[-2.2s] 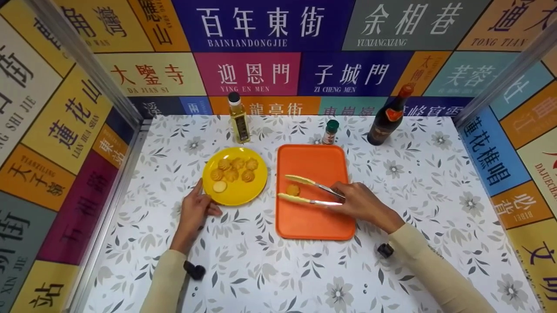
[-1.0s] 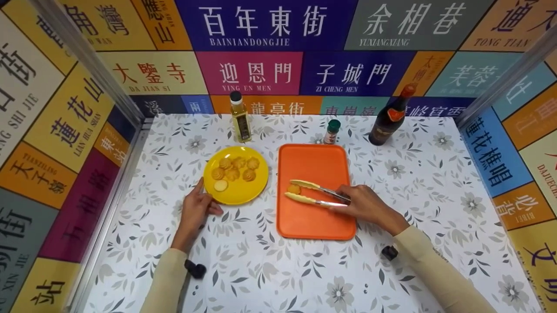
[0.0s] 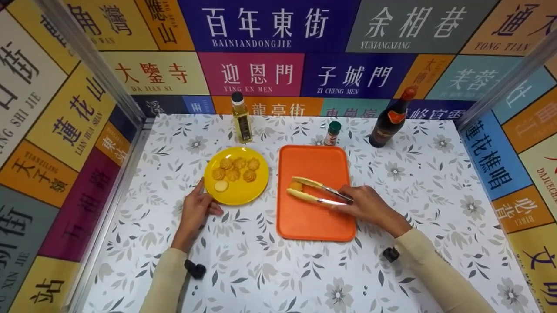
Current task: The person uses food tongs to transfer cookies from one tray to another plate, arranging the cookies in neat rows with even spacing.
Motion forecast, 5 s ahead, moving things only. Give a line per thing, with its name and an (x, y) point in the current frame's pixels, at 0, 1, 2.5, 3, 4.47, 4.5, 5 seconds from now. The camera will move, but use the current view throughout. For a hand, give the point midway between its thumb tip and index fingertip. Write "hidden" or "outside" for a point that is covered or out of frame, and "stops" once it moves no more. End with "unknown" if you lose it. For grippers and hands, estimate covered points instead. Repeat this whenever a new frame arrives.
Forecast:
metal tongs with yellow tips: (325, 195) (316, 187) (290, 184) (284, 184) (267, 185) stops
round golden cookie: (297, 186) (287, 178) (262, 179) (256, 180) (239, 184) stops
right hand: (340, 199) (332, 191) (307, 186) (302, 186) (283, 186) stops

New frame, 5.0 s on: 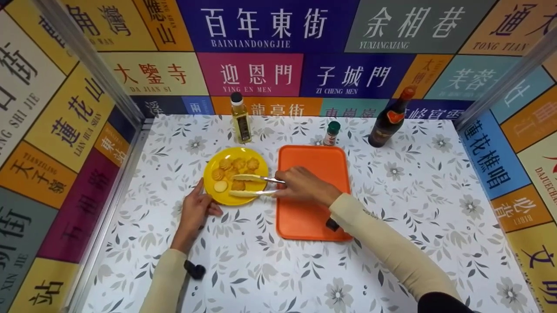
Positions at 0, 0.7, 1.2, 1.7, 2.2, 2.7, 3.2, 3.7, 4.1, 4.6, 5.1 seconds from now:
metal tongs with yellow tips: (265, 186) (270, 184) (281, 181) (294, 177) (307, 177) (318, 178) (329, 178) (339, 181) (347, 182) (361, 183) (376, 183)
right hand: (281, 186) (291, 186) (299, 184) (311, 180) (325, 182) (334, 183) (344, 185) (352, 187) (360, 186) (372, 189) (387, 190)

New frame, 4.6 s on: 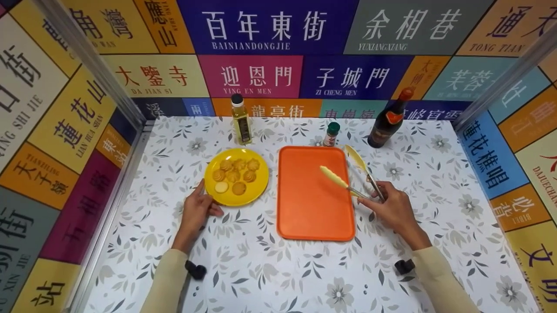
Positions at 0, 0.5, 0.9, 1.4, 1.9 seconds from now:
metal tongs with yellow tips: (360, 183) (376, 183) (383, 183) (391, 185) (396, 185)
right hand: (371, 189) (387, 190) (393, 191) (400, 194) (402, 194)

